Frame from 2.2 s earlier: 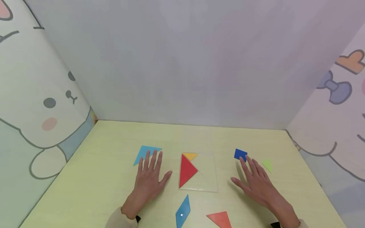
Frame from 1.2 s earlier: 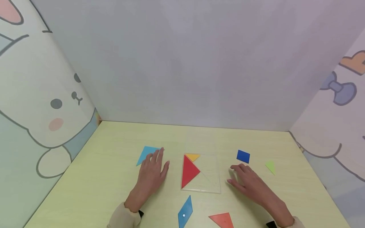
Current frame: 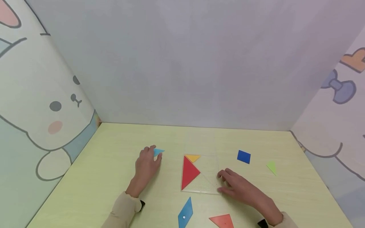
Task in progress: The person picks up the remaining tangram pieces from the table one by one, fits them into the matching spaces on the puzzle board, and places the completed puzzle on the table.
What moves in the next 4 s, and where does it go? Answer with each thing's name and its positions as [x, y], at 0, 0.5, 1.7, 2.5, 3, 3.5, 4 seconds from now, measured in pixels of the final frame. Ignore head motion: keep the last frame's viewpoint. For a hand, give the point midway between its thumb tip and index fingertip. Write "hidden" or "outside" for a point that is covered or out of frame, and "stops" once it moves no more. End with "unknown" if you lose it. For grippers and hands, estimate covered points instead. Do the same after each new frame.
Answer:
left hand: [157, 152] [153, 152] [148, 155] [146, 153] [144, 153] [145, 151] [147, 150]

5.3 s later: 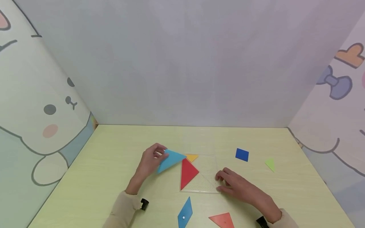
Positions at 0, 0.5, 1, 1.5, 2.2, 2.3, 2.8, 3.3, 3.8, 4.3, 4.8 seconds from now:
large light blue triangle: [170, 160] [179, 165] [186, 170] [192, 176] [198, 181] [198, 181] [200, 183] [200, 185] stops
left hand: [166, 154] [176, 159] [185, 164] [191, 169] [198, 175] [198, 175] [200, 176] [201, 178] stops

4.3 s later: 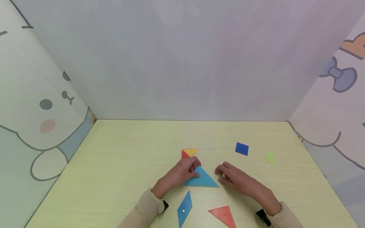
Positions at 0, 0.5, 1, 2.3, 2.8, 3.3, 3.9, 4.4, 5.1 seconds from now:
left hand: [201, 174] [201, 175] [200, 177] [199, 184] [199, 183] [194, 183] [190, 185] stops
right hand: [219, 180] [219, 180] [219, 180] [219, 180] [219, 180] [219, 179] [218, 180] [211, 185] [197, 197]

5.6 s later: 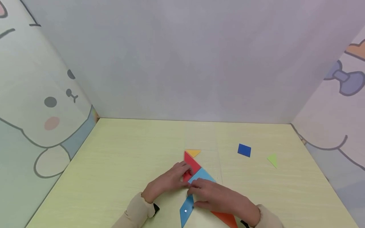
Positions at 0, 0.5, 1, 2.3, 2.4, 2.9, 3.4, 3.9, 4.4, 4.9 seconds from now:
blue parallelogram: [187, 208] [187, 208] [186, 209] [186, 207] [186, 207] [185, 207] [186, 207] [189, 209] [190, 209] [194, 205]
right hand: [191, 205] [186, 210] [184, 213] [184, 213] [184, 213] [183, 213] [183, 213] [184, 216] [185, 217] [189, 210]

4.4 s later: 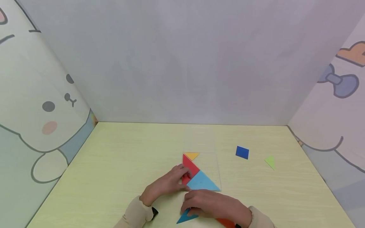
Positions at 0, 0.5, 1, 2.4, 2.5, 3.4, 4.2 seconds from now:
blue parallelogram: [189, 213] [194, 209] [197, 200] [213, 177] [214, 176] stops
right hand: [185, 220] [189, 213] [194, 202] [212, 174] [213, 173] stops

